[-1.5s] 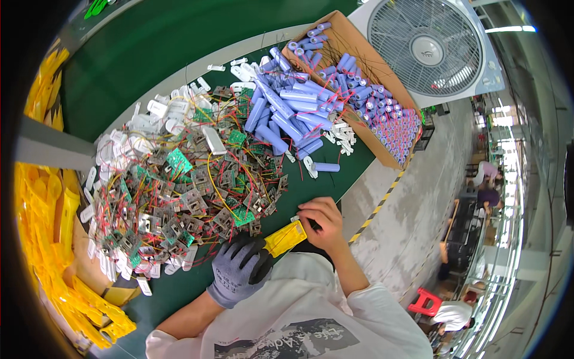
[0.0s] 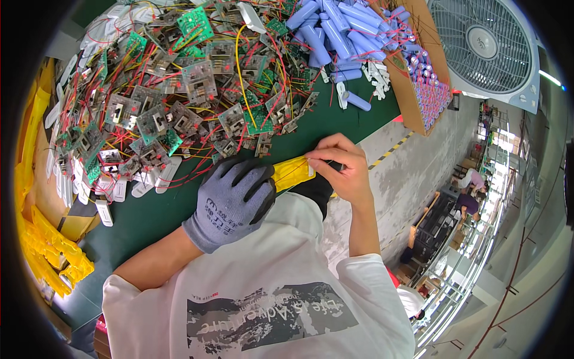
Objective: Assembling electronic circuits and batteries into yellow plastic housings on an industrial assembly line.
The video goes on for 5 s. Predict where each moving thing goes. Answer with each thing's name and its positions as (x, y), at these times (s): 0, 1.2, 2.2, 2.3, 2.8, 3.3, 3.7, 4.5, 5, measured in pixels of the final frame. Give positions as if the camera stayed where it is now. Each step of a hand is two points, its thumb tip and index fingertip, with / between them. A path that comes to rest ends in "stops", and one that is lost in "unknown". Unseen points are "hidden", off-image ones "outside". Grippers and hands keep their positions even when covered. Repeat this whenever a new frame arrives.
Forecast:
yellow plastic housing with circuit board: (278, 177) (272, 177) (272, 175) (274, 174) (269, 175) stops
purple cylindrical battery with wires: (359, 101) (359, 101) (359, 101) (359, 101) (359, 101) (359, 101) (353, 102) (282, 180) (283, 181)
left hand: (266, 196)/(267, 183) (255, 196)/(261, 186) (258, 191)/(263, 182) (258, 191)/(263, 181) (254, 193)/(259, 185) stops
right hand: (311, 163)/(310, 155) (304, 177)/(308, 165) (309, 170)/(308, 163) (309, 170)/(309, 163) (308, 172)/(309, 166) (308, 176)/(307, 168) (345, 109)/(350, 94) (289, 184)/(294, 177) (288, 185)/(292, 165)

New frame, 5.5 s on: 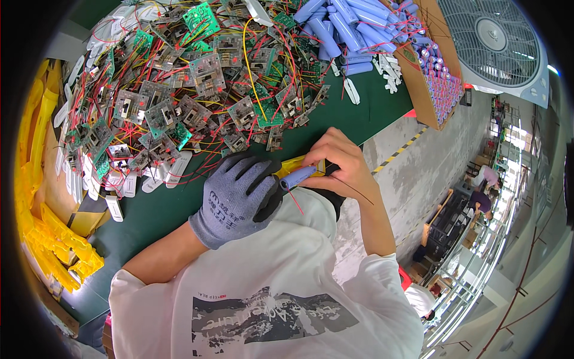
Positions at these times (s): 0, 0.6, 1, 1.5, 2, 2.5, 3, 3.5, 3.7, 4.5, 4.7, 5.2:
yellow plastic housing with circuit board: (283, 170) (281, 174) (284, 171) (279, 173) (278, 170) (284, 174) (292, 174) (292, 151) (276, 158) (300, 175) (303, 179) (309, 180)
purple cylindrical battery with wires: (298, 177) (313, 185) (339, 157) (317, 168) (294, 174) (301, 169) (330, 179) (293, 179) (272, 174) hidden hidden hidden
white oblong plastic switch cover: (352, 92) (352, 92) (352, 92) (352, 92) (352, 92) (352, 92) (352, 92) (352, 92) (352, 92) (367, 134) (349, 189) (333, 194)
left hand: (270, 192)/(273, 181) (268, 191)/(271, 181) (273, 191)/(278, 176) (268, 189)/(270, 181) (267, 192)/(269, 185) (273, 197)/(279, 173) (256, 192)/(250, 166) (282, 188)/(264, 120) (276, 184)/(276, 127) (291, 178)/(301, 145) (294, 185)/(307, 150) (301, 196)/(306, 163)
right hand: (302, 183)/(309, 163) (305, 186)/(312, 170) (336, 164)/(336, 147) (312, 167)/(319, 148) (300, 182)/(295, 165) (300, 180)/(296, 176) (314, 187)/(330, 167) (291, 213)/(324, 180) (331, 174)/(345, 153) (349, 133)/(359, 121) (328, 182)/(341, 184) (314, 196)/(323, 198)

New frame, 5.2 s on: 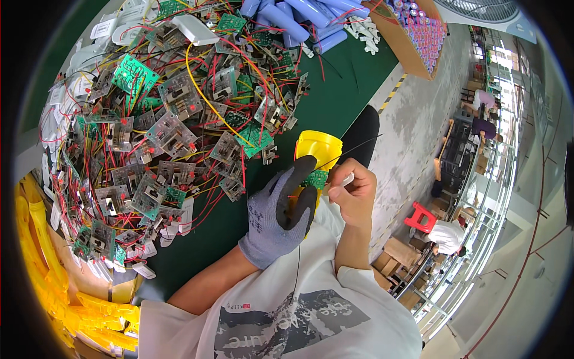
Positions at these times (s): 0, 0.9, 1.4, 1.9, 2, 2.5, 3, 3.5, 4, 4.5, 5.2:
yellow plastic housing with circuit board: (314, 176) (313, 179) (301, 175) (297, 176) (300, 175) (294, 177) (280, 176) (297, 201) hidden hidden hidden
white oblong plastic switch cover: (342, 182) (333, 190) (317, 187) (315, 190) (318, 186) (314, 187) (301, 185) (242, 179) hidden hidden hidden
left hand: (310, 193)/(306, 160) (311, 200)/(308, 166) (305, 198)/(297, 170) (300, 197)/(299, 175) (302, 197)/(301, 175) (303, 200)/(301, 176) (286, 197)/(288, 175) (220, 168)/(134, 120) unknown
right hand: (323, 187)/(332, 186) (312, 204)/(326, 190) (308, 207)/(319, 175) (308, 202)/(313, 181) (309, 198)/(312, 177) (310, 195)/(311, 170) (296, 197)/(301, 169) (296, 146)/(290, 151) (295, 160)/(286, 125) (291, 180)/(281, 165) (289, 158)/(286, 159)

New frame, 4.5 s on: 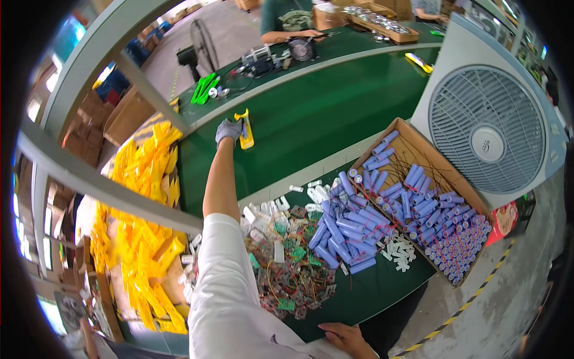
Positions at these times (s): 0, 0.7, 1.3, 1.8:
empty yellow plastic housing: hidden hidden (173, 244) (178, 307)
left hand: (239, 118)/(228, 122) (226, 246)/(223, 229) (176, 257)/(166, 244) (184, 308)/(165, 301)
right hand: (323, 338)/(320, 326) (330, 325)/(326, 324) (333, 322)/(330, 322) (358, 300)/(357, 297)

